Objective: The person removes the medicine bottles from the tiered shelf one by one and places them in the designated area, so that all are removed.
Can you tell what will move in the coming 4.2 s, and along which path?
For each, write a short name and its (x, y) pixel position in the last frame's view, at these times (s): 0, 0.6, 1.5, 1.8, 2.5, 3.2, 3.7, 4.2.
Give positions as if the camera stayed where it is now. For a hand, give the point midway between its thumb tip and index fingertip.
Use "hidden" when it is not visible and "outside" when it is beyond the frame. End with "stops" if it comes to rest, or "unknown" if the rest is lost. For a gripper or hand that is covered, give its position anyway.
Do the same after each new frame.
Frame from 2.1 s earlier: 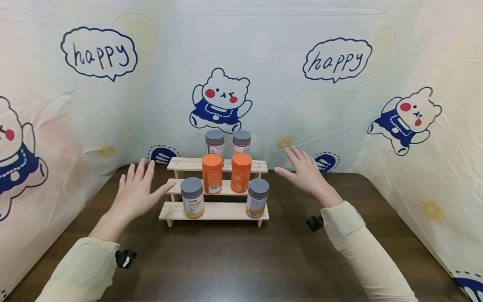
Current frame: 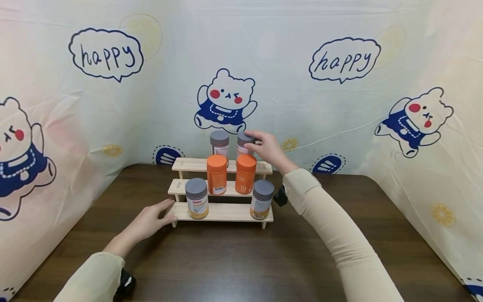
gray-capped medicine bottle: (245, 147) (246, 147) (261, 151) (271, 150) (289, 165) (290, 182) stops
right hand: (237, 139) (238, 139) (254, 139) (266, 138) (285, 155) (286, 172) (284, 175) (285, 176)

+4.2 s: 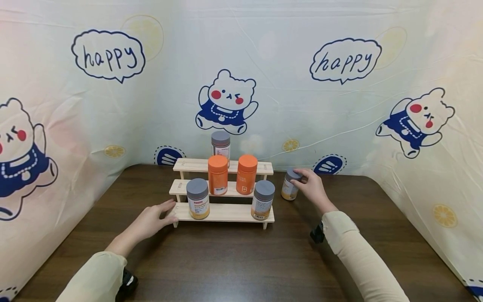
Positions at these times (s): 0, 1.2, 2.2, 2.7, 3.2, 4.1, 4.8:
gray-capped medicine bottle: (221, 146) (221, 146) (221, 146) (220, 146) (220, 147) (224, 145) (243, 140)
right hand: (286, 176) (263, 140) (215, 137) (206, 138) (206, 140) (210, 136) (232, 127)

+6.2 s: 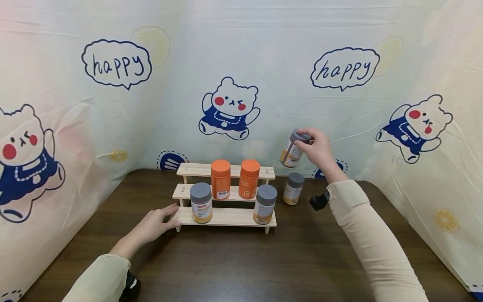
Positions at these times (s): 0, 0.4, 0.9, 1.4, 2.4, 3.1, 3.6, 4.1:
gray-capped medicine bottle: (295, 148) (310, 154) (320, 165) (318, 182) (311, 191) stops
right hand: (290, 136) (305, 141) (314, 154) (311, 171) (305, 183) (307, 178) (298, 164) (272, 162)

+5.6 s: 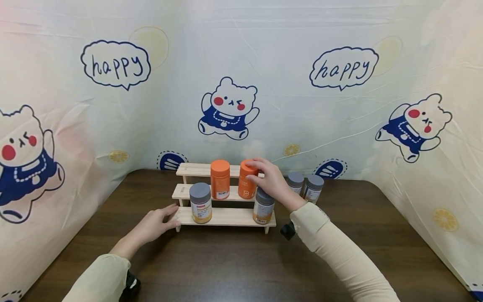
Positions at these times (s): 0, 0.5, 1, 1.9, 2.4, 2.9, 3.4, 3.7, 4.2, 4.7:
orange medicine bottle: (248, 180) (248, 180) (252, 176) (278, 163) (290, 165) (298, 177) (298, 191) (297, 198) stops
right hand: (239, 171) (239, 171) (244, 167) (273, 153) (286, 156) (294, 168) (293, 182) (292, 189) (291, 193) (291, 194)

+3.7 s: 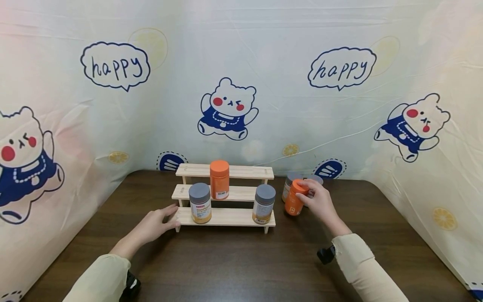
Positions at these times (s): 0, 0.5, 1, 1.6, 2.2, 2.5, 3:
right hand: (291, 189) (290, 193) (290, 194) (291, 195) (291, 193) (290, 186) (274, 175)

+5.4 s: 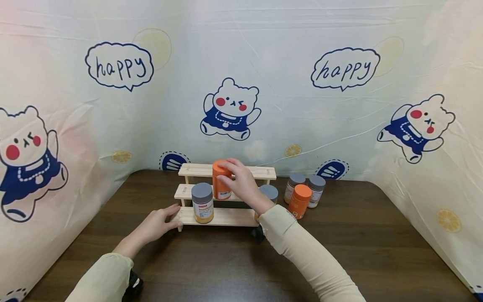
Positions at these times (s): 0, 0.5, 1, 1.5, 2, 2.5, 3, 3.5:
orange medicine bottle: (222, 180) (222, 180) (230, 171) (251, 161) (274, 159) (297, 164) (321, 172) (330, 185)
right hand: (211, 171) (211, 172) (219, 162) (243, 152) (269, 150) (294, 154) (319, 162) (327, 175)

